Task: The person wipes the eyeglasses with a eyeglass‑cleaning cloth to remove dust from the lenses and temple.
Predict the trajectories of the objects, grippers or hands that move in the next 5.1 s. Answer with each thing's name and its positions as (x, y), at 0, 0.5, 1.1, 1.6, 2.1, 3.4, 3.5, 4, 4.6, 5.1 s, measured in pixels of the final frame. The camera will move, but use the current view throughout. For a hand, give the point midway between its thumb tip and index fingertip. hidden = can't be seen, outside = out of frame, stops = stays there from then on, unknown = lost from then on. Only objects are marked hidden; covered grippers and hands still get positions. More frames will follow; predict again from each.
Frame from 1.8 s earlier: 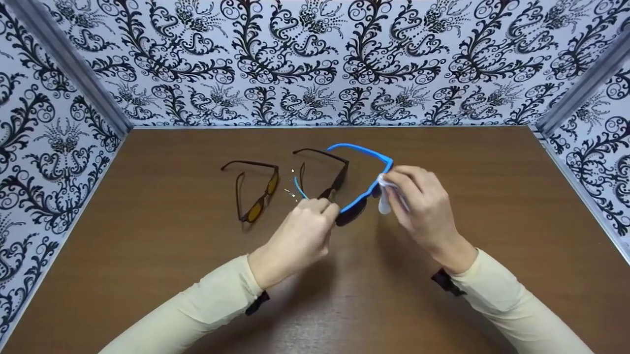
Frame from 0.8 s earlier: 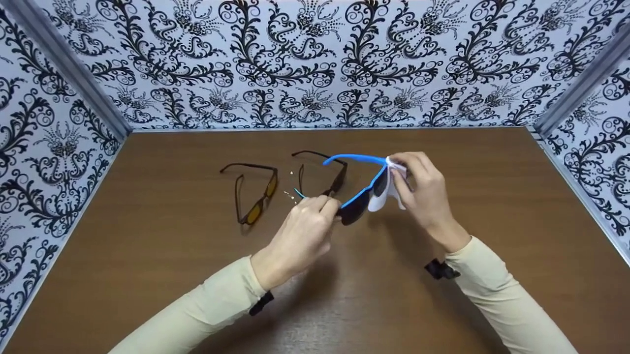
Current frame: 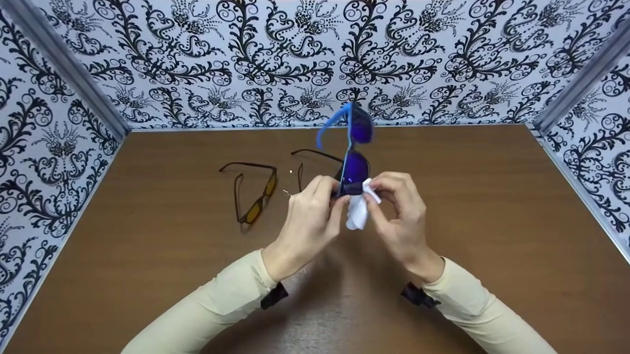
blue-framed sunglasses: (354, 148) (363, 167) (377, 179) (364, 167) (366, 166) (370, 181) (364, 181) (365, 188) (360, 190) (363, 195)
white cleaning cloth: (360, 206) (378, 187) (402, 165) (384, 187) (369, 192) (343, 188) (354, 193) (339, 200) (354, 216) (357, 213)
left hand: (346, 196) (350, 209) (353, 219) (343, 207) (347, 205) (342, 215) (342, 213) (339, 218) (335, 218) (342, 218)
right hand: (371, 192) (381, 175) (410, 147) (397, 167) (378, 179) (344, 194) (339, 199) (342, 206) (349, 201) (349, 199)

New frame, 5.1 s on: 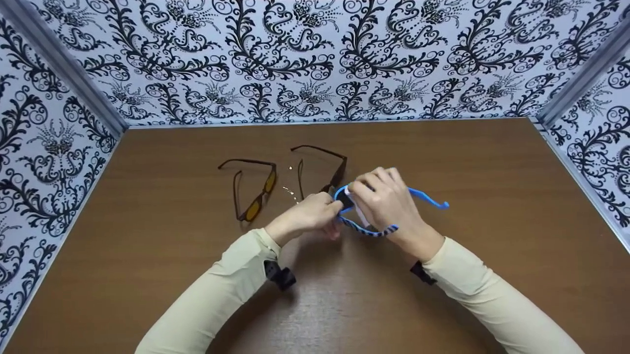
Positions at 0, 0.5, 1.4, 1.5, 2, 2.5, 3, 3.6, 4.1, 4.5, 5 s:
blue-framed sunglasses: (364, 192) (366, 189) (366, 188) (365, 188) (370, 192) (366, 187) (362, 181) (363, 182) (366, 181) stops
white cleaning cloth: (358, 210) (353, 228) (348, 228) (349, 225) (373, 205) (373, 207) (372, 197) (372, 195) (382, 179) (386, 184) (371, 188)
right hand: (350, 196) (346, 202) (345, 203) (350, 204) (382, 181) (381, 185) (381, 175) (379, 175) (387, 161) (395, 169) (381, 169)

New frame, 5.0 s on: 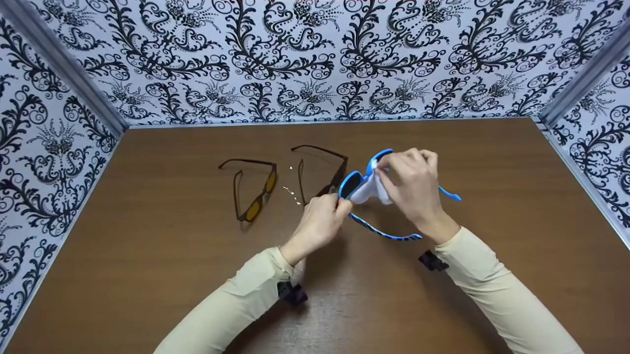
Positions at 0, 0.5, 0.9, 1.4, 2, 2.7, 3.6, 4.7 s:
blue-framed sunglasses: (365, 177) (361, 173) (337, 167) (312, 157) (337, 168) (346, 173) (311, 156) (346, 184)
white cleaning cloth: (372, 189) (380, 175) (400, 179) (417, 176) (395, 191) (394, 191) (378, 214) (384, 198)
left hand: (343, 212) (338, 207) (315, 200) (293, 194) (311, 204) (317, 204) (291, 189) (315, 214)
right hand: (381, 169) (396, 161) (419, 151) (428, 155) (397, 167) (399, 166) (392, 196) (388, 181)

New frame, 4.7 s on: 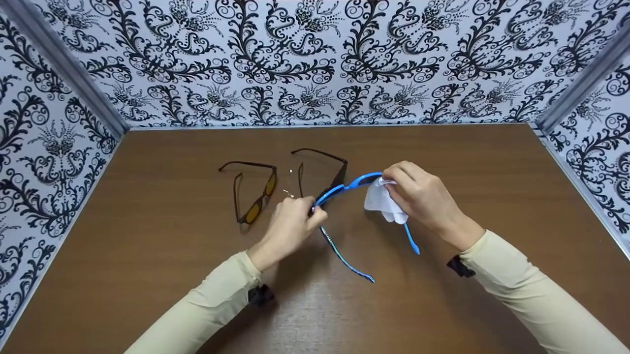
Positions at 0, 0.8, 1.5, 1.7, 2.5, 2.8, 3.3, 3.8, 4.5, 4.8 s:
blue-framed sunglasses: (346, 187) (328, 176) (331, 171) (334, 169) (359, 172) (358, 168) (337, 157) (326, 155) (337, 161) (346, 164)
white cleaning cloth: (384, 201) (384, 238) (356, 248) (358, 247) (345, 214) (345, 211) (350, 218) (377, 239) (374, 240) (362, 238)
left hand: (315, 217) (298, 202) (310, 203) (313, 203) (335, 204) (336, 201) (320, 191) (311, 190) (324, 196) (336, 202)
right hand: (388, 185) (389, 221) (364, 233) (359, 232) (347, 204) (349, 202) (360, 224) (383, 229) (368, 231) (356, 227)

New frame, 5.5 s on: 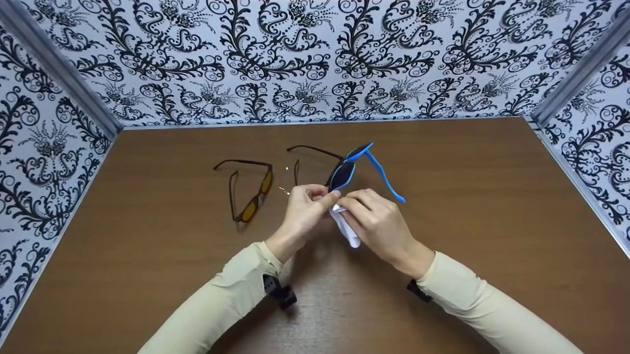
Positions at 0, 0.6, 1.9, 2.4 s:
blue-framed sunglasses: (348, 161) (336, 157) (397, 185) (392, 194)
white cleaning cloth: (345, 225) (372, 243) (409, 214) (404, 220)
left hand: (340, 201) (326, 194) (361, 194) (357, 198)
right hand: (340, 210) (376, 228) (427, 206) (421, 213)

